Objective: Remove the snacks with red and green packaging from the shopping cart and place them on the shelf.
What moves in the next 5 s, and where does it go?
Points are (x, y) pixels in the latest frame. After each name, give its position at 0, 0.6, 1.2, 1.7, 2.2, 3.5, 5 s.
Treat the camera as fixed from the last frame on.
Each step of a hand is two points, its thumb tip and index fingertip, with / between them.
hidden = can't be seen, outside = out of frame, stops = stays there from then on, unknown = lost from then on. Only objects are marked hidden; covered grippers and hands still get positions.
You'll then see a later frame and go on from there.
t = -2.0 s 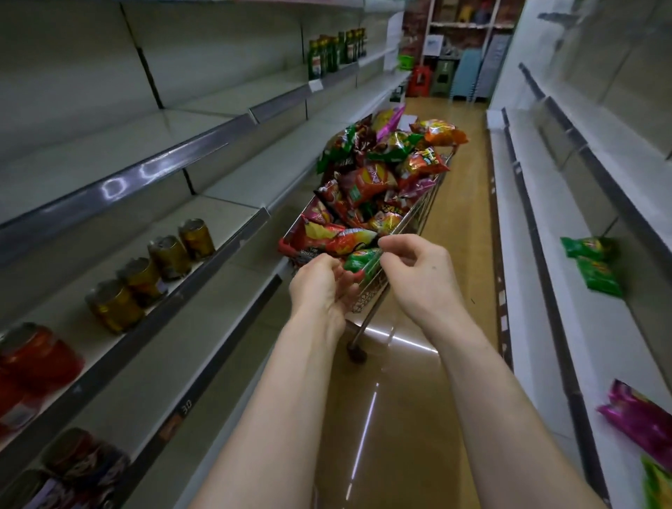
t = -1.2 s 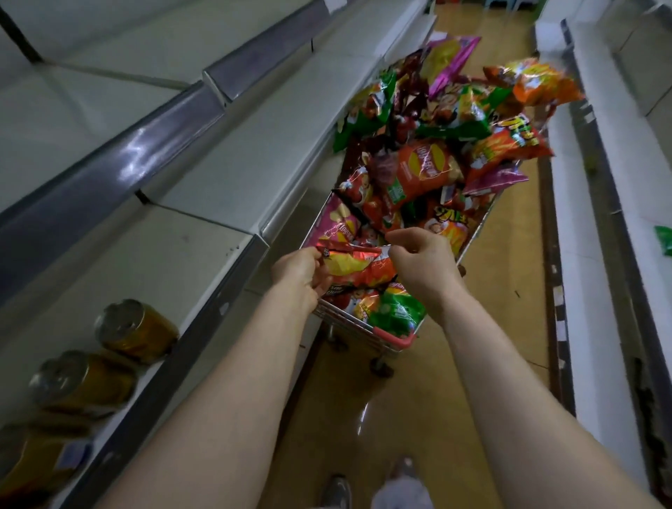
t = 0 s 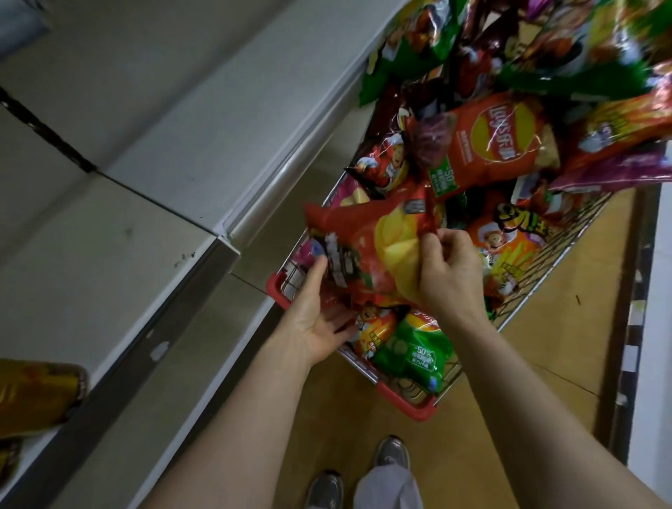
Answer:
red tomato-flavor chip bag: (373, 250) (377, 271) (408, 252) (474, 131) (470, 134) outside hidden
green potato-stick snack bag: (580, 50) (580, 50) (580, 50) (580, 50) (586, 46) (667, 31) hidden
left hand: (335, 255)/(350, 282) (393, 255)/(374, 252) (431, 232)/(420, 238) (497, 110)/(484, 116) (504, 99)/(478, 111) outside/(551, 25) unknown
right hand: (431, 228)/(427, 233) (433, 301)/(429, 307) (439, 264)/(439, 241) outside (607, 26)/(613, 74) outside unknown

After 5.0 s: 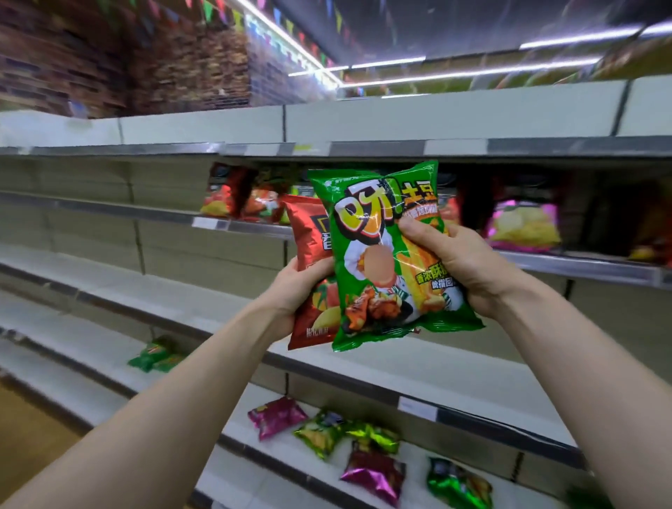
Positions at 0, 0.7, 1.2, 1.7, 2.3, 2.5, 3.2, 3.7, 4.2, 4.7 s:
red tomato-flavor chip bag: (313, 268) (605, 262) outside outside outside outside outside outside outside outside
green potato-stick snack bag: (391, 255) outside outside outside outside outside outside outside outside outside
left hand: (349, 265)/(341, 257) outside/(645, 252) outside outside outside outside outside outside outside outside
right hand: (399, 228)/(390, 231) outside outside outside outside outside outside outside outside outside

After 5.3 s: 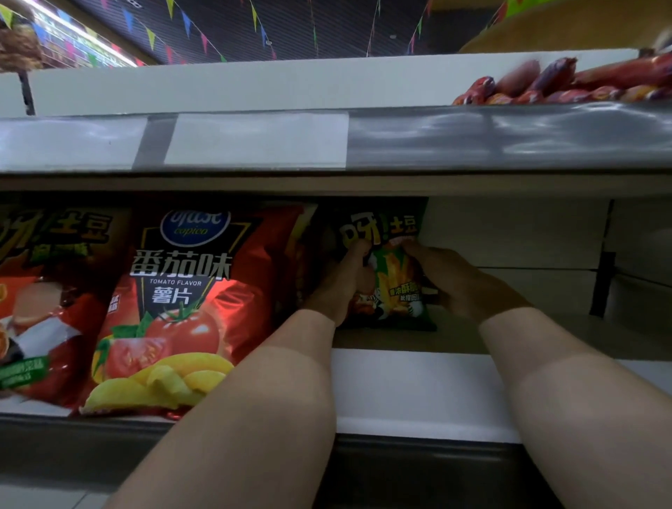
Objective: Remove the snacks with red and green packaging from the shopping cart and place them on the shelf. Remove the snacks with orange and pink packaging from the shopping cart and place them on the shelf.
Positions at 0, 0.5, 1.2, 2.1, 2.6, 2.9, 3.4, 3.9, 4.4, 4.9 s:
left hand: (370, 245)/(377, 261) (363, 247)/(366, 260) (369, 260)/(356, 255) unknown
right hand: (401, 243)/(400, 257) (382, 282)/(390, 265) (417, 258)/(422, 247) unknown

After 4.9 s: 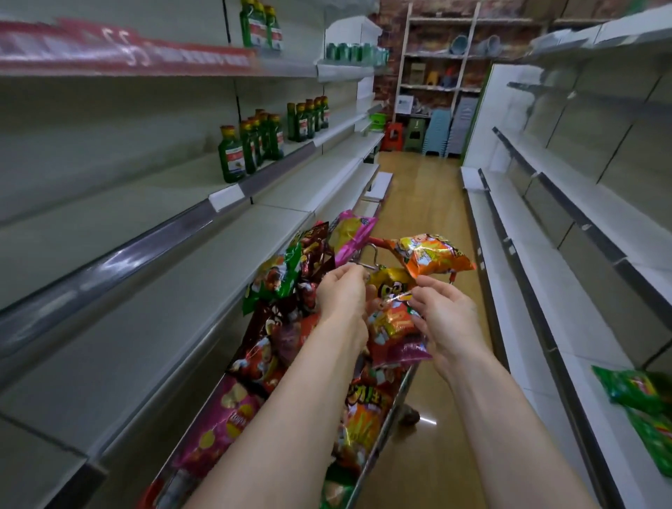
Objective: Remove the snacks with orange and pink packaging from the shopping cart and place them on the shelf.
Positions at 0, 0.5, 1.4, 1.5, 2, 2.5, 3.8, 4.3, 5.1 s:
orange potato-stick snack bag: (430, 255) (429, 252) (394, 256) (391, 254) (336, 273) (289, 254) (329, 225) (386, 219) outside
pink chip bag: (352, 235) (352, 235) (352, 235) (352, 235) (352, 235) (348, 238) (374, 228) (443, 214) outside
left hand: (363, 276)/(366, 269) (370, 254)/(371, 252) (355, 231)/(388, 255) (356, 229)/(384, 255) (338, 247)/(341, 265) (285, 227)/(295, 236) (322, 199)/(341, 217) (390, 200)/(400, 218) outside
right hand: (414, 292)/(412, 279) (402, 259)/(414, 267) (408, 276)/(402, 267) (407, 279)/(399, 269) (337, 242)/(338, 252) (341, 217)/(372, 219) (377, 262)/(376, 257) (418, 200)/(412, 239) outside

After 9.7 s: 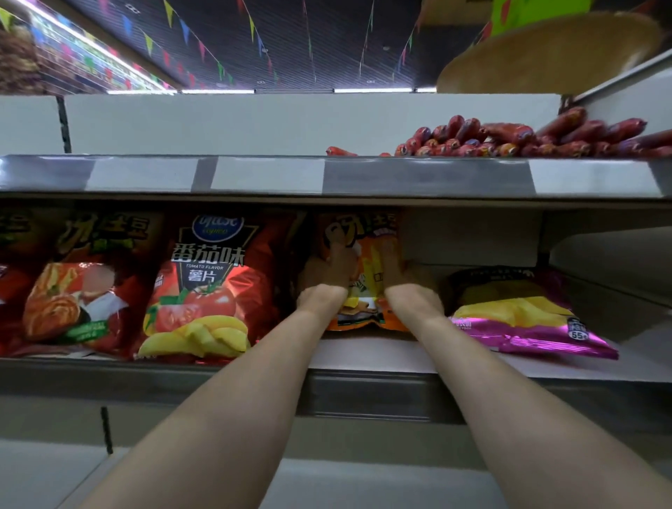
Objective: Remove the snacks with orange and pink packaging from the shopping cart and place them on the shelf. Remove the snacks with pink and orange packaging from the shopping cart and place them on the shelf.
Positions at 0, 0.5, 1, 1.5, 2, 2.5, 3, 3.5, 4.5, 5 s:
orange potato-stick snack bag: (382, 283) (355, 280) (365, 282) (381, 274) (381, 274) hidden hidden hidden hidden hidden
pink chip bag: (520, 313) (520, 313) (520, 313) (529, 319) (456, 290) (355, 289) (361, 288) (349, 287) (357, 300) hidden

